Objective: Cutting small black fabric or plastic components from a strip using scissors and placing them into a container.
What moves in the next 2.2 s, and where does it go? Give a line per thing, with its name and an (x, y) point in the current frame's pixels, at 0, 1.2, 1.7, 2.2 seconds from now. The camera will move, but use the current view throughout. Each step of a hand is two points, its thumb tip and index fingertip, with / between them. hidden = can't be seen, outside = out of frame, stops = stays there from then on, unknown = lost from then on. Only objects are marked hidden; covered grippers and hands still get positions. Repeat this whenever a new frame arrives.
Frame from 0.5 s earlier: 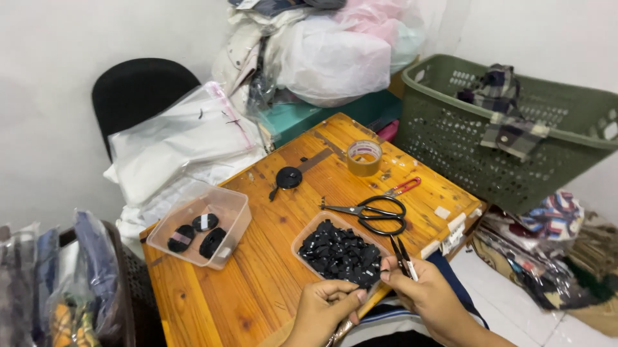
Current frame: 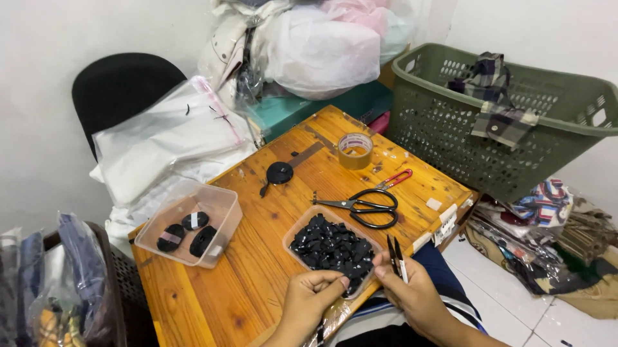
small black thread snips: (398, 261) hidden hidden (381, 277)
narrow black label strip: (338, 299) (346, 287) (346, 288) (348, 305)
left hand: (348, 280)/(351, 281) (343, 276)/(345, 273) (344, 276)/(346, 272) (357, 284)/(364, 288)
right hand: (376, 268)/(371, 269) (359, 277)/(370, 308) (358, 276)/(372, 304) (357, 283)/(360, 287)

